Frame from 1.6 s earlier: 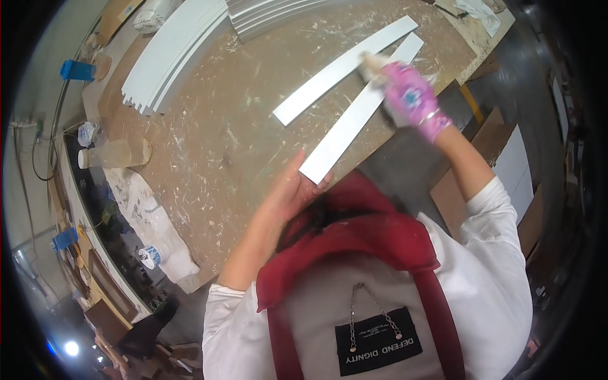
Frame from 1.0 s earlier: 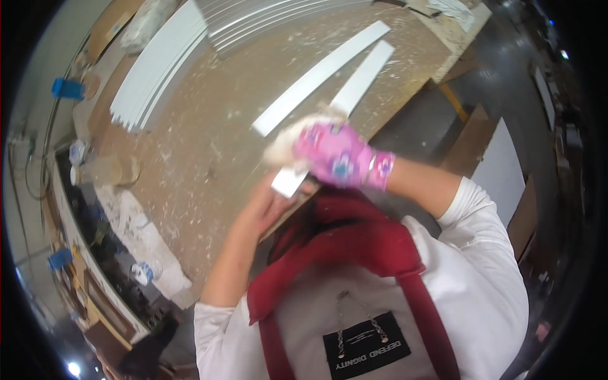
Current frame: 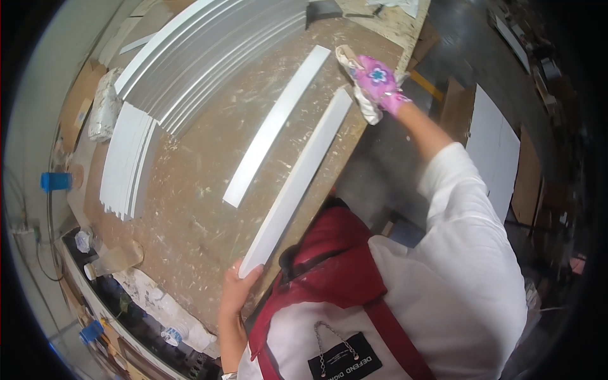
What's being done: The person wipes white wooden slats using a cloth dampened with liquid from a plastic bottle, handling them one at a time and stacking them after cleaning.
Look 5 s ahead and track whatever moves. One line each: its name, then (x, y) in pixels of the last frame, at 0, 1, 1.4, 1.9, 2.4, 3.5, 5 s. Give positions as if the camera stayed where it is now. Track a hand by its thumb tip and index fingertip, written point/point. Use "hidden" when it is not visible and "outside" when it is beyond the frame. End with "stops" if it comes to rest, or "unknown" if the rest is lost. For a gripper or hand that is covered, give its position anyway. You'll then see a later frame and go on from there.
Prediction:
white wooden slat: (298, 179) (287, 187) (286, 191) (283, 193) (280, 193) (284, 194) (279, 199)
stained white cloth: (359, 85) (327, 106) (342, 90) (351, 92) (314, 115) (321, 108) (300, 164)
left hand: (260, 267)/(258, 262) (248, 265)/(246, 258) (245, 273)/(244, 264) (241, 271)/(237, 265) (256, 252)/(246, 235) (258, 250)/(248, 235) (247, 265)/(221, 254)
right hand: (334, 79)/(334, 65) (341, 109)/(325, 101) (340, 94)/(330, 83) (342, 81)/(345, 67) (303, 146)/(297, 121) (323, 114)/(311, 103) (290, 173)/(289, 168)

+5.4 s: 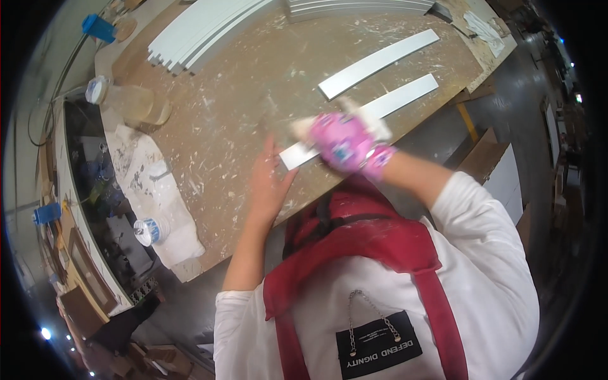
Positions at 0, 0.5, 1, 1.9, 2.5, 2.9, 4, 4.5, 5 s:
white wooden slat: (371, 111) (364, 118) (364, 120) (365, 119) (373, 108) (373, 117) (347, 128) (346, 128) (311, 131)
stained white cloth: (328, 128) (350, 116) (433, 92) (444, 81) (321, 132) (345, 119) (366, 126) (338, 114) (390, 105)
left hand: (295, 169)/(271, 137) (297, 169)/(270, 134) (291, 172)/(272, 142) (286, 176)/(275, 152) (296, 164)/(318, 167) (326, 182)/(326, 166) (285, 169)/(290, 177) (283, 185)/(282, 181) (240, 175)/(231, 166)
right hand: (317, 130)/(316, 128) (324, 135)/(332, 120) (428, 72)/(421, 80) (439, 69)/(433, 66) (335, 143)/(324, 122) (348, 137)/(336, 108) (365, 128)/(353, 106) (339, 144)/(335, 117) (394, 97)/(387, 83)

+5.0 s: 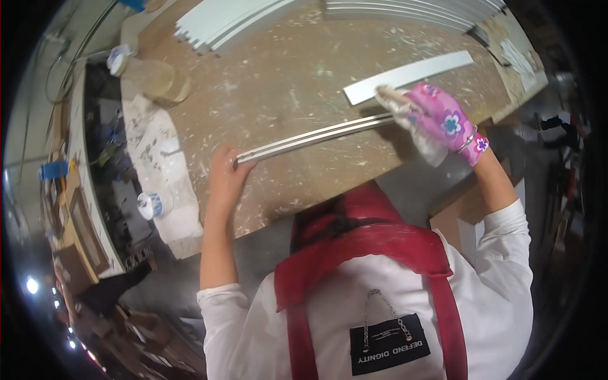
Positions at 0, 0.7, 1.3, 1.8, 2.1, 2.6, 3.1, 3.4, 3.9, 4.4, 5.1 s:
white wooden slat: (328, 133) (278, 142) (309, 137) (339, 134) (342, 128) (360, 134) (356, 134) (354, 137) (339, 143) stops
stained white cloth: (410, 122) (301, 119) (249, 128) (350, 127) (449, 118) (441, 115) (440, 115) (441, 111) (440, 117) (381, 128) (366, 133)
clear plastic bottle with white cap: (155, 79) (155, 79) (155, 79) (155, 79) (155, 79) (155, 79) (155, 79) (155, 79) (155, 79) (185, 68) (299, 107)
left hand: (251, 165)/(243, 155) (341, 127)/(333, 106) (349, 134)/(341, 115) (309, 147)/(309, 139) (313, 150)/(305, 137) (316, 163)/(312, 150) (305, 153)/(304, 151) (308, 150)/(304, 148) (157, 95)/(127, 100) (199, 75)/(169, 62) (263, 116)/(304, 85)
right hand: (416, 115)/(412, 99) (295, 137)/(290, 122) (229, 170)/(225, 168) (329, 150)/(323, 121) (453, 107)/(455, 98) (448, 98)/(451, 97) (447, 106)/(454, 93) (445, 118)/(457, 101) (464, 112)/(453, 98) (402, 120)/(393, 112) (381, 132)/(360, 117)

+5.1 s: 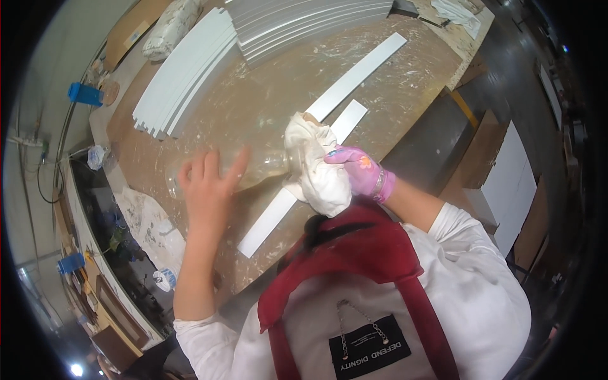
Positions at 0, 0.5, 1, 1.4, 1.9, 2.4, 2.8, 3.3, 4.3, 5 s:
white wooden slat: (293, 193) (293, 193) (293, 193) (293, 193) (318, 182) (320, 182) (319, 182) (312, 179) (312, 173) (293, 196)
stained white cloth: (315, 166) (285, 171) (410, 115) (401, 105) (371, 107) (346, 130) (360, 115) (355, 123) (292, 177) (275, 188)
clear plastic bottle with white cap: (242, 173) (226, 170) (138, 168) stops
left hand: (224, 185)/(242, 149) (213, 186)/(202, 155) (147, 167)/(126, 171) (285, 211)/(273, 191) (298, 218)/(291, 197) (298, 217)/(289, 197) (298, 218)/(288, 196) (268, 246)/(253, 229) (273, 236)/(258, 220) (266, 243)/(233, 228)
right hand: (328, 160)/(306, 153) (294, 164)/(282, 159) (434, 100)/(411, 89) (403, 105)/(400, 87) (370, 112)/(372, 110) (356, 125)/(358, 119) (364, 115)/(372, 112) (360, 125)/(359, 117) (280, 198)/(281, 196) (276, 211)/(279, 200)

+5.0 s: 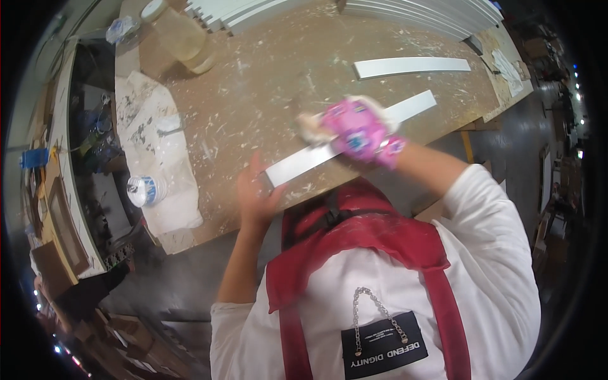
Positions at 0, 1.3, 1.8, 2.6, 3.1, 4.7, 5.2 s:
white wooden slat: (347, 140) (352, 138) (360, 141) (357, 143) (348, 144) (373, 136) (375, 125)
stained white cloth: (333, 123) (314, 133) (313, 146) (339, 136) (372, 112) (452, 110) (405, 109)
left hand: (281, 184)/(256, 152) (280, 183)/(250, 150) (277, 184)/(252, 152) (279, 185)/(260, 156) (258, 166)/(278, 174) (272, 186)/(268, 178) (285, 179)/(280, 165)
right hand: (325, 147)/(328, 138) (307, 150)/(302, 139) (337, 128)/(339, 117) (345, 145)/(341, 138) (374, 112)/(366, 93) (452, 106)/(452, 102) (399, 113)/(388, 101)

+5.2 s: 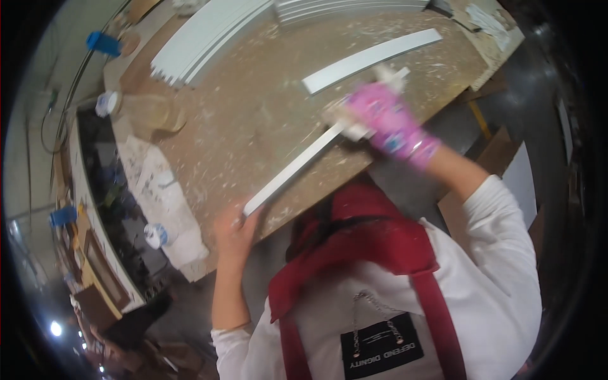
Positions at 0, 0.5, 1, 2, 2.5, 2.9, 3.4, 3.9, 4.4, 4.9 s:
white wooden slat: (326, 140) (322, 130) (225, 110) hidden hidden hidden hidden hidden hidden hidden
white wooden slat: (372, 56) (372, 56) (372, 56) (372, 56) (378, 89) (377, 110) (389, 107) stops
stained white cloth: (356, 112) (380, 84) (430, 98) (466, 69) (367, 80) (444, 63) (434, 30) (446, 45) (475, 84) (488, 90)
tall stack of white slats: (351, 8) (351, 8) (351, 8) (351, 8) (351, 8) (351, 8) outside outside outside (429, 13)
left hand: (258, 208)/(251, 197) (304, 158)/(294, 151) (216, 148)/(211, 149) (302, 70)/(291, 62) (311, 160)/(303, 137) (304, 175)/(297, 150) (231, 16)/(254, 29) (281, 2)/(286, 16) outside (290, 99)/(276, 89)
right hand: (352, 118)/(334, 111) (379, 89)/(368, 79) (430, 95)/(421, 77) (470, 59)/(468, 51) (365, 96)/(366, 94) (443, 50)/(440, 50) (430, 21)/(426, 18) (447, 36)/(441, 29) (482, 76)/(478, 68) (496, 83)/(491, 74)

